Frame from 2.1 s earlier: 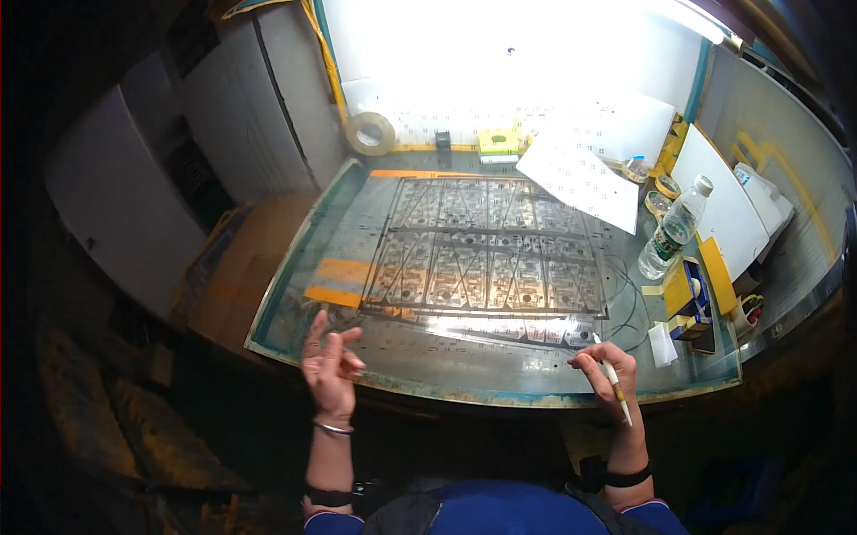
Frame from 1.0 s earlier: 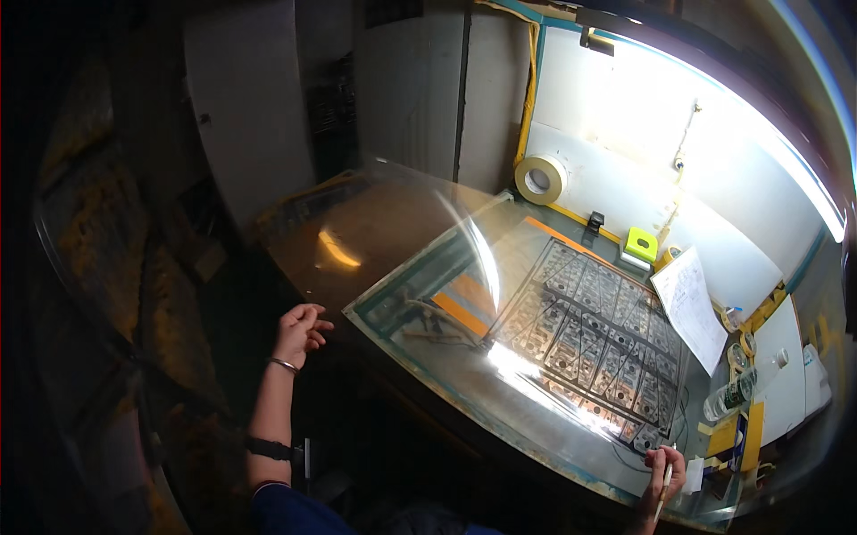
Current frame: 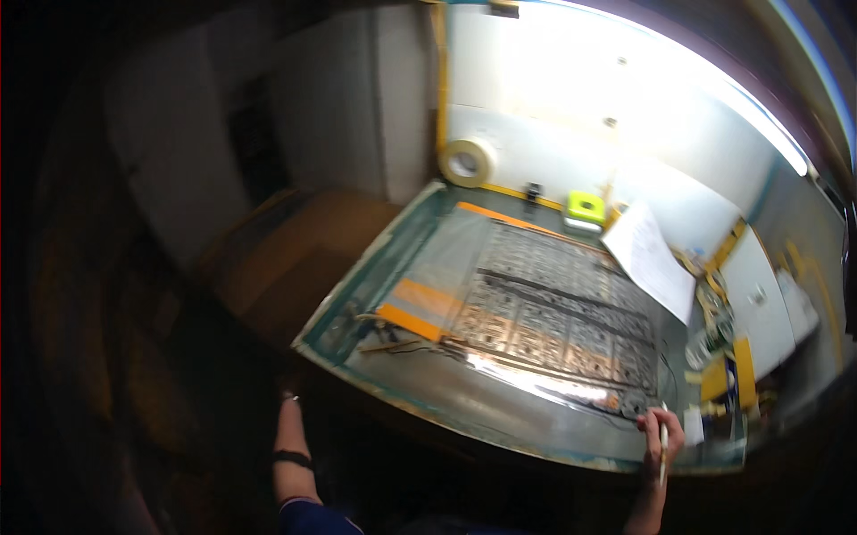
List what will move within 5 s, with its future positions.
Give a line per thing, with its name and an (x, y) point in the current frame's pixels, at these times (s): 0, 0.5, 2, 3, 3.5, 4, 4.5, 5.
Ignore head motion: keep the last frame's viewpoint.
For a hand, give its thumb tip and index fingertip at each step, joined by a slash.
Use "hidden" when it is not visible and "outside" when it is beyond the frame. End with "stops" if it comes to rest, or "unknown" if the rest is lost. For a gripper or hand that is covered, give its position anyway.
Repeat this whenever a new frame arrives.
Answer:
black-patterned transparent film sheet: (560, 309) (560, 309) (533, 338) (540, 342) (515, 342) (516, 347) (518, 349) (532, 332)
left hand: (295, 369)/(290, 369) (395, 325)/(398, 302) (445, 417)/(464, 406) (449, 417)/(450, 388) (371, 390)/(318, 370) (393, 399)/(372, 384) (393, 399)/(391, 406) (409, 399)/(411, 390)
right hand: (651, 415)/(649, 414) (658, 410)/(665, 398) (664, 412)/(672, 397) (670, 413)/(674, 400) (669, 413)/(673, 400) (669, 413)/(671, 400) stops

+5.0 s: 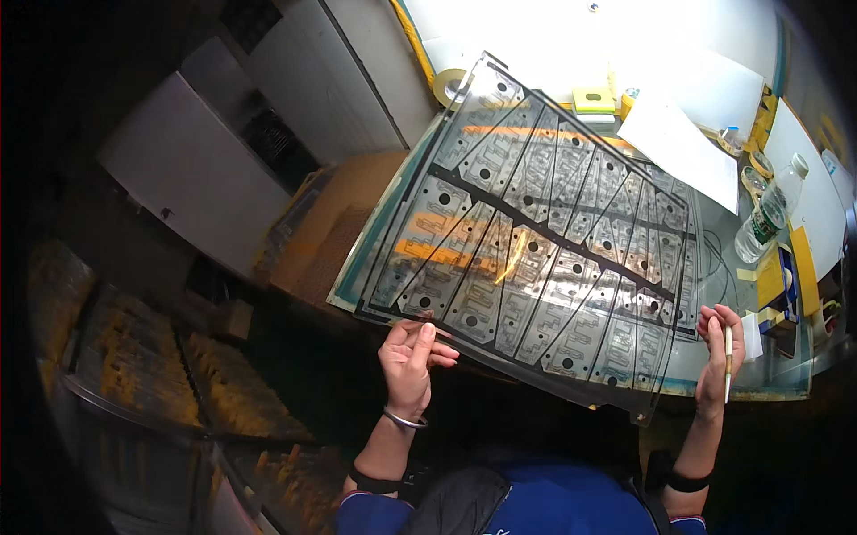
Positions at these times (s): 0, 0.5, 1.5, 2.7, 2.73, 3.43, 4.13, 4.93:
white craft knife: (728, 358) (724, 359) (720, 386) (705, 369) (707, 371) (717, 369) (699, 377) (689, 381)
black-patterned transparent film sheet: (549, 235) (548, 224) (559, 228) (560, 220) (558, 218) (557, 235) (578, 242) (569, 237)
left hand: (430, 325)/(432, 316) (417, 327)/(419, 317) (412, 319)/(411, 322) (431, 315)/(431, 312) (429, 317)/(429, 314) (465, 316)/(468, 312) (625, 367)/(635, 344) (644, 374)/(646, 360)
right hand: (722, 317)/(718, 304) (720, 320)/(712, 311) (697, 366)/(682, 345) (682, 334)/(679, 321) (679, 335)/(678, 321) (695, 333)/(693, 327) (673, 334)/(665, 324) (663, 344)/(657, 331)

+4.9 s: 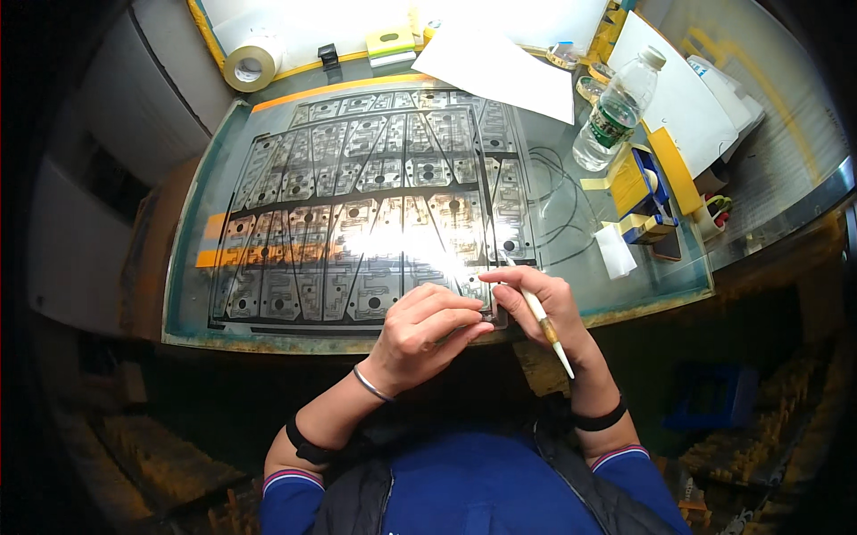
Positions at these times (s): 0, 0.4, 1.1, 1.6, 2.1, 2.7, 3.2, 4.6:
black-patterned transparent film sheet: (355, 198) (357, 194) (344, 196) (338, 198) (337, 194) (338, 194) (345, 194) (354, 191)
left hand: (482, 331)/(476, 316) (489, 330)/(485, 324) (486, 321)/(484, 316) (489, 324)/(483, 320) (487, 320)/(481, 315) (482, 322)/(483, 313) (480, 324)/(481, 319) (490, 314)/(462, 305)

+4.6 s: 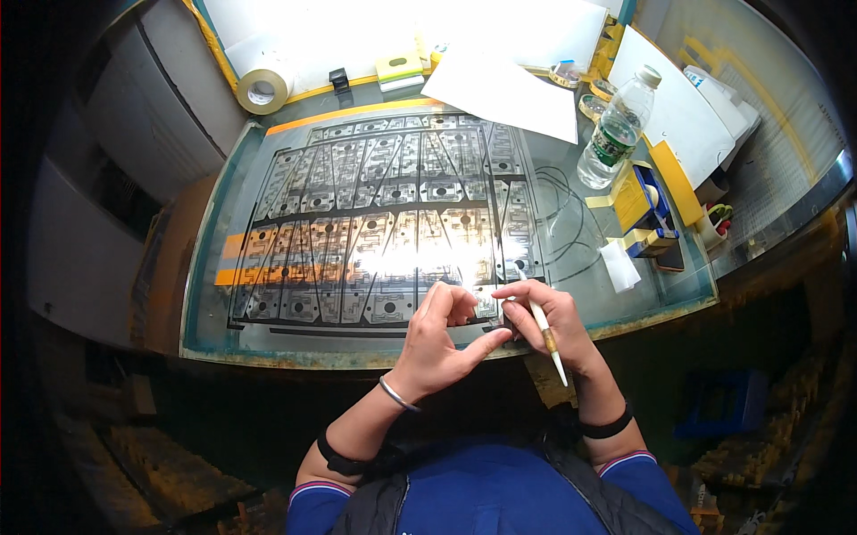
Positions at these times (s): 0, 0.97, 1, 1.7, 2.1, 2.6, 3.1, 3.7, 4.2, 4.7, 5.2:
white craft knife: (546, 336) (541, 335) (541, 335) (563, 328) (550, 338) (552, 337) (551, 336) (549, 337) (548, 339) (555, 337) (550, 332)
left hand: (500, 328)/(474, 320) (485, 317)/(474, 317) (485, 316)/(473, 316) (471, 312)/(464, 287) (481, 322)/(478, 295) (485, 325)/(483, 302) (485, 322)/(484, 315) (482, 323)/(488, 312) (485, 324)/(490, 311) (483, 321)/(484, 315) (488, 332)/(488, 322)
right hand: (508, 308)/(496, 295) (498, 316)/(495, 297) (498, 315)/(495, 297) (515, 306)/(519, 287) (498, 325)/(501, 299) (504, 319)/(505, 294) (503, 321)/(506, 295) (498, 323)/(503, 297) (500, 323)/(501, 301) (502, 321)/(504, 296) (506, 315)/(510, 287)

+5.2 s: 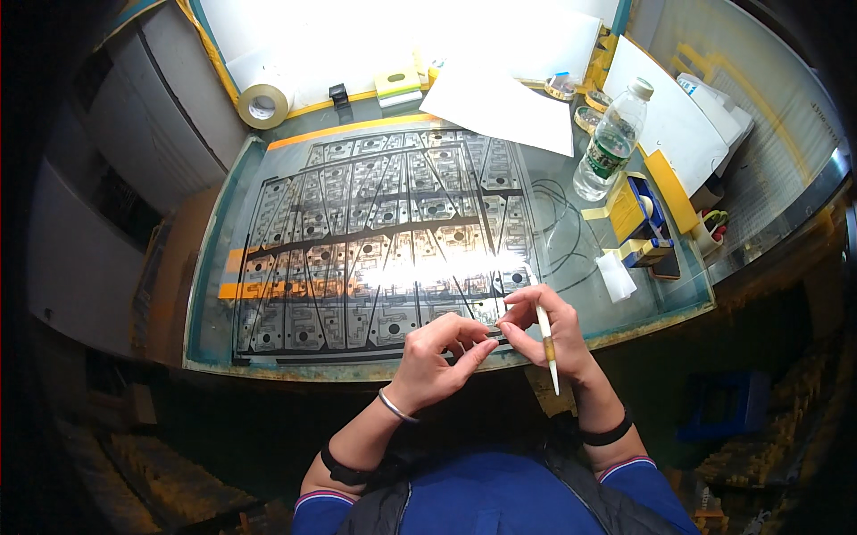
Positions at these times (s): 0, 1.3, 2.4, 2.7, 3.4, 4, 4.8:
right hand: (505, 328)/(508, 300) (500, 339)/(500, 311) (499, 342)/(506, 328) (497, 344)/(504, 330) stops

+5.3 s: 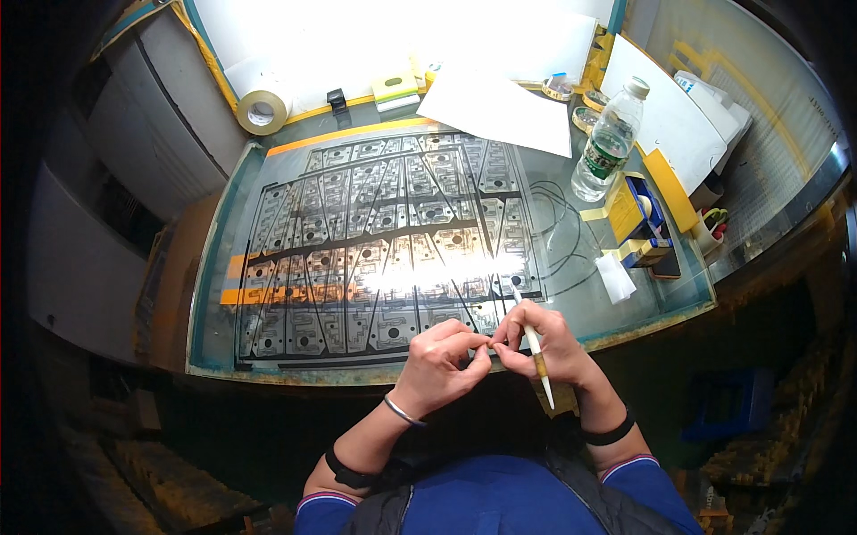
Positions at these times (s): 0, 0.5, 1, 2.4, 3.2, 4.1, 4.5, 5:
white craft knife: (538, 358) (541, 355) (540, 355) (542, 357) (688, 364) (651, 343) (563, 288) (563, 288)
left hand: (482, 348)/(487, 342) (481, 348)/(484, 336) (483, 345)/(481, 340) (467, 335)/(464, 337) (458, 335)/(456, 339) (461, 334)/(460, 336) (469, 332)/(466, 334) (469, 335)/(467, 338)
right hand: (496, 348)/(506, 337) (498, 342)/(510, 332) (497, 342)/(505, 333) (499, 341)/(508, 333) (689, 335)/(696, 342) (638, 303)/(645, 290) (571, 273)/(556, 241) (599, 328)/(622, 291)

